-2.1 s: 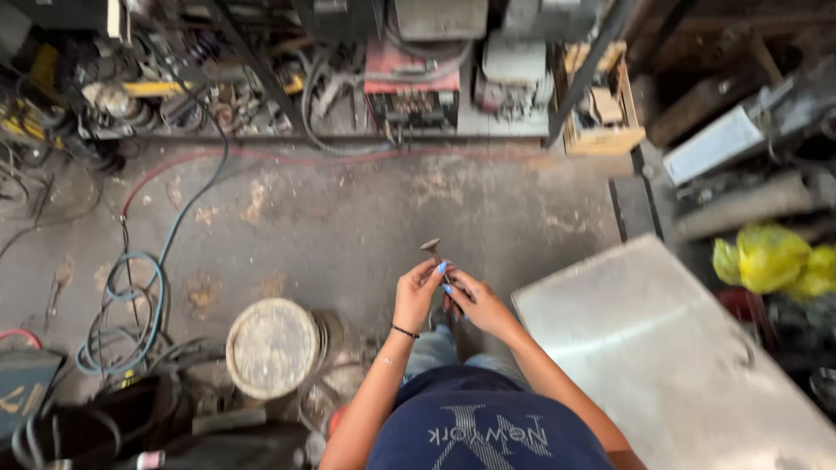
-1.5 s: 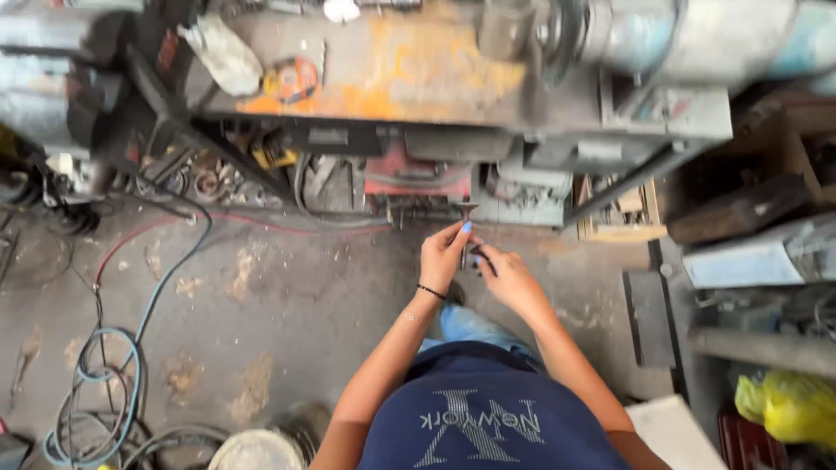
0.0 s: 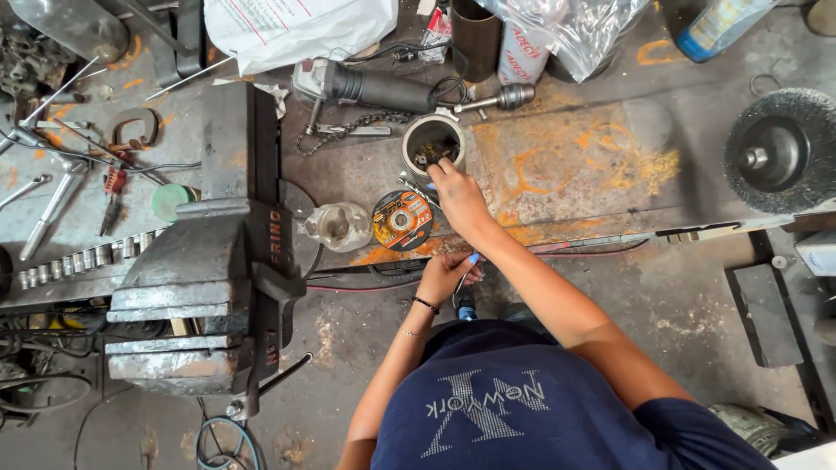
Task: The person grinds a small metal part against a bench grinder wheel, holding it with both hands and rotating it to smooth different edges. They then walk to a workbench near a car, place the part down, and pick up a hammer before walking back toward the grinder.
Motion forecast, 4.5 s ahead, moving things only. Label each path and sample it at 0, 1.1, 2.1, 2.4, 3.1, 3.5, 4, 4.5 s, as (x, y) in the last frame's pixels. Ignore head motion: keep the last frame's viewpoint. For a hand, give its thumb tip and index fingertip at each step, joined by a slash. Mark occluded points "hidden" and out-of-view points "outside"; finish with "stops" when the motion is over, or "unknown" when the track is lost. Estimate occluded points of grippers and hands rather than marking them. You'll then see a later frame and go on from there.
metal engine valve: (464, 275) (767, 283) (786, 289) (791, 295) (771, 284) (708, 268) (716, 229) (725, 214)
left hand: (474, 258)/(477, 254) (759, 281)/(756, 302) (784, 284)/(779, 297) (783, 292)/(776, 310) (755, 280)/(744, 300) (692, 277)/(680, 279) (678, 220)/(665, 223) (692, 208)/(673, 214)
right hand: (437, 186)/(433, 179) outside outside outside (789, 301)/(766, 295) (717, 270)/(707, 268) (700, 225)/(692, 215) (707, 211)/(700, 201)

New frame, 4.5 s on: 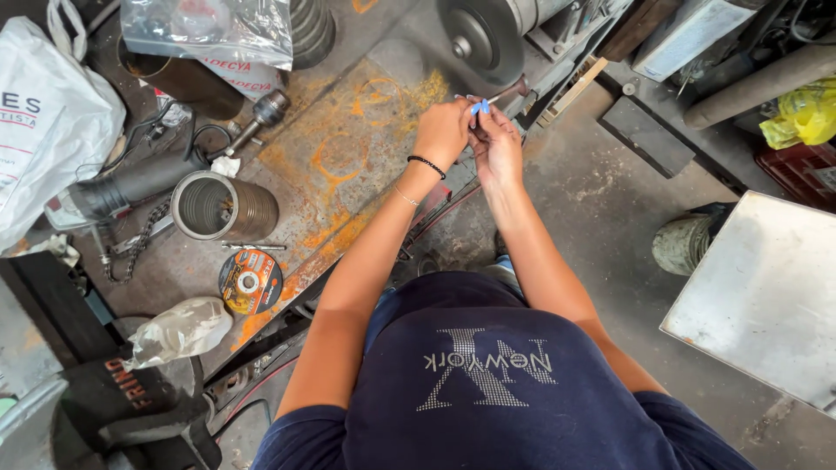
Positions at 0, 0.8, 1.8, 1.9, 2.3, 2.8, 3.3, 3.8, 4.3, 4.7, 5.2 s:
metal engine valve: (500, 97) (494, 101) (490, 100) (489, 101) (493, 98) (488, 110) (493, 100) (494, 99) (492, 100) (503, 94) (492, 100)
left hand: (475, 108)/(468, 121) (463, 108)/(463, 124) (468, 110)/(462, 110) (468, 112)/(463, 111) (466, 105)/(464, 114) (461, 120)/(464, 118) (463, 119)/(469, 100) (467, 109)/(473, 97) (467, 105)/(471, 99) (469, 114)/(476, 100) (464, 115)/(469, 100)
right hand: (482, 105)/(475, 98) (475, 106)/(470, 103) (471, 103)/(465, 97) (471, 103)/(465, 97) (476, 104)/(470, 102) (470, 109)/(462, 110) (477, 98)/(467, 94) (479, 101)/(471, 103) (477, 102)/(470, 107) (485, 97)/(474, 91) (477, 100)/(468, 100)

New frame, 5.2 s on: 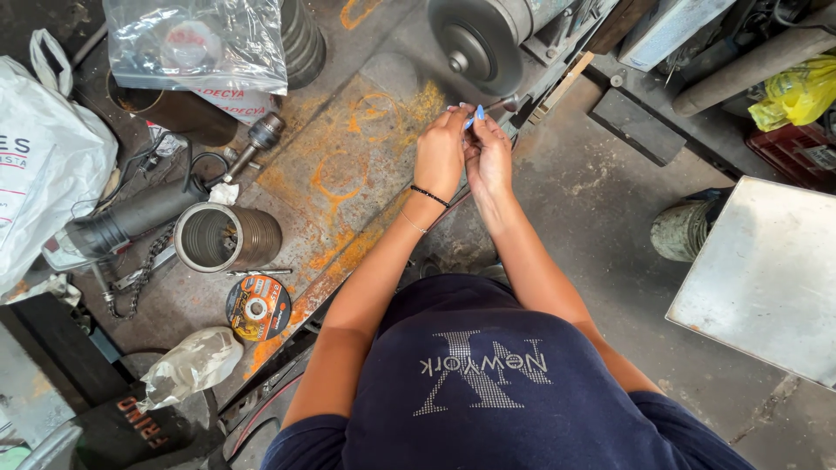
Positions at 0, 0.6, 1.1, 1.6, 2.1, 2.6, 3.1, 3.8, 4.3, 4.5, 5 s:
left hand: (464, 125)/(468, 109) (465, 119)/(469, 110) (468, 123)/(470, 111) (462, 124)/(463, 119) (459, 121)/(460, 121) (467, 121)/(471, 108) (463, 130)/(469, 111) (467, 119)/(469, 118) (462, 108)/(464, 132) (460, 112)/(463, 135) (464, 127)/(464, 137)

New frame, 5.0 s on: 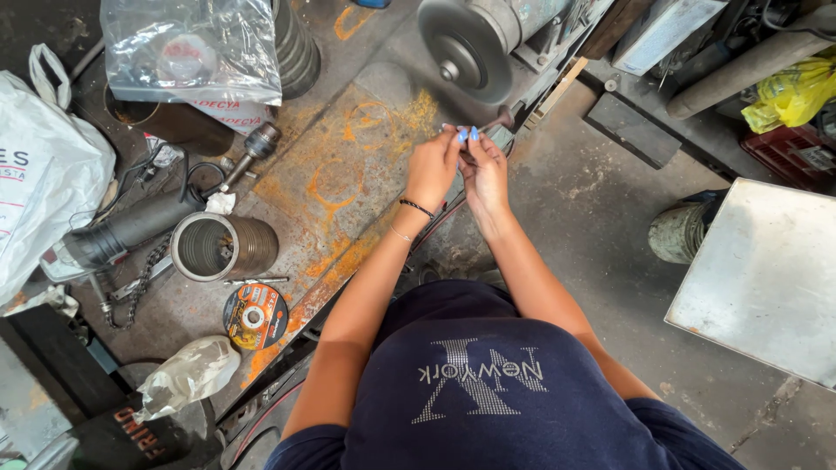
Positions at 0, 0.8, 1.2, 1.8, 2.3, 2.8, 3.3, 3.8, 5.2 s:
metal engine valve: (486, 127) (487, 115) (486, 115) (486, 116) (482, 119) (480, 121) (479, 122) (462, 125) (484, 117)
left hand: (459, 133)/(459, 143) (453, 138)/(451, 139) (457, 133)/(451, 133) (453, 129)/(453, 139) (451, 127)/(451, 150) (447, 125)/(452, 151) (448, 129)/(452, 153) (434, 141)/(436, 160) (460, 122)/(453, 130)
right hand: (470, 128)/(462, 129) (470, 120)/(464, 112) (467, 120)/(462, 113) (465, 119)/(461, 115) (463, 117)/(460, 119) (460, 119)/(461, 124) (458, 119)/(458, 126) (443, 129)/(440, 136) (473, 118)/(465, 114)

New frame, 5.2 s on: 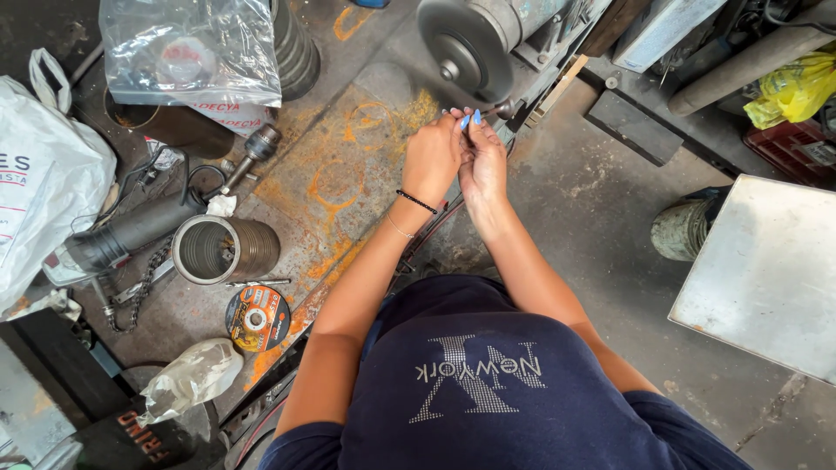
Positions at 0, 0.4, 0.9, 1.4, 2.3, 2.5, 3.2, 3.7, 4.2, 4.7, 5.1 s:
left hand: (461, 120)/(455, 129) (453, 123)/(448, 140) (450, 121)/(448, 148) (458, 117)/(452, 141) (458, 115)/(451, 139) (457, 115)/(450, 139) (453, 116)/(450, 141) stops
right hand: (475, 117)/(467, 112) (466, 120)/(461, 123) (464, 117)/(462, 130) (472, 110)/(464, 114) (469, 108)/(462, 116) (469, 108)/(463, 117) (468, 109)/(462, 122) stops

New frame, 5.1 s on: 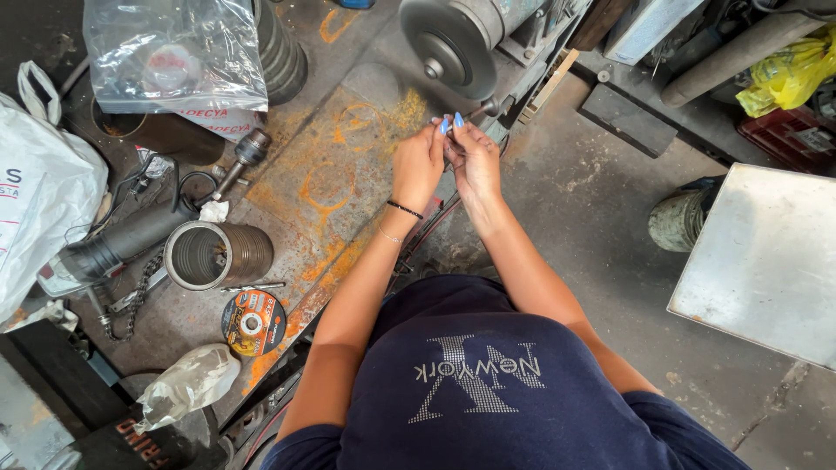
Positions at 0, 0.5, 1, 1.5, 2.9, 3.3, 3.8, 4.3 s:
metal engine valve: (472, 115) (485, 132) (497, 131) (498, 118) (495, 113) (494, 115) stops
left hand: (444, 126)/(442, 144) (466, 169)/(463, 164) (498, 146)/(490, 129) (500, 129)/(493, 119) (503, 121)/(496, 114) (500, 122)/(494, 116) stops
right hand: (454, 115)/(449, 122) (472, 142)/(464, 134) (504, 143)/(498, 133) (501, 134)/(494, 131) stops

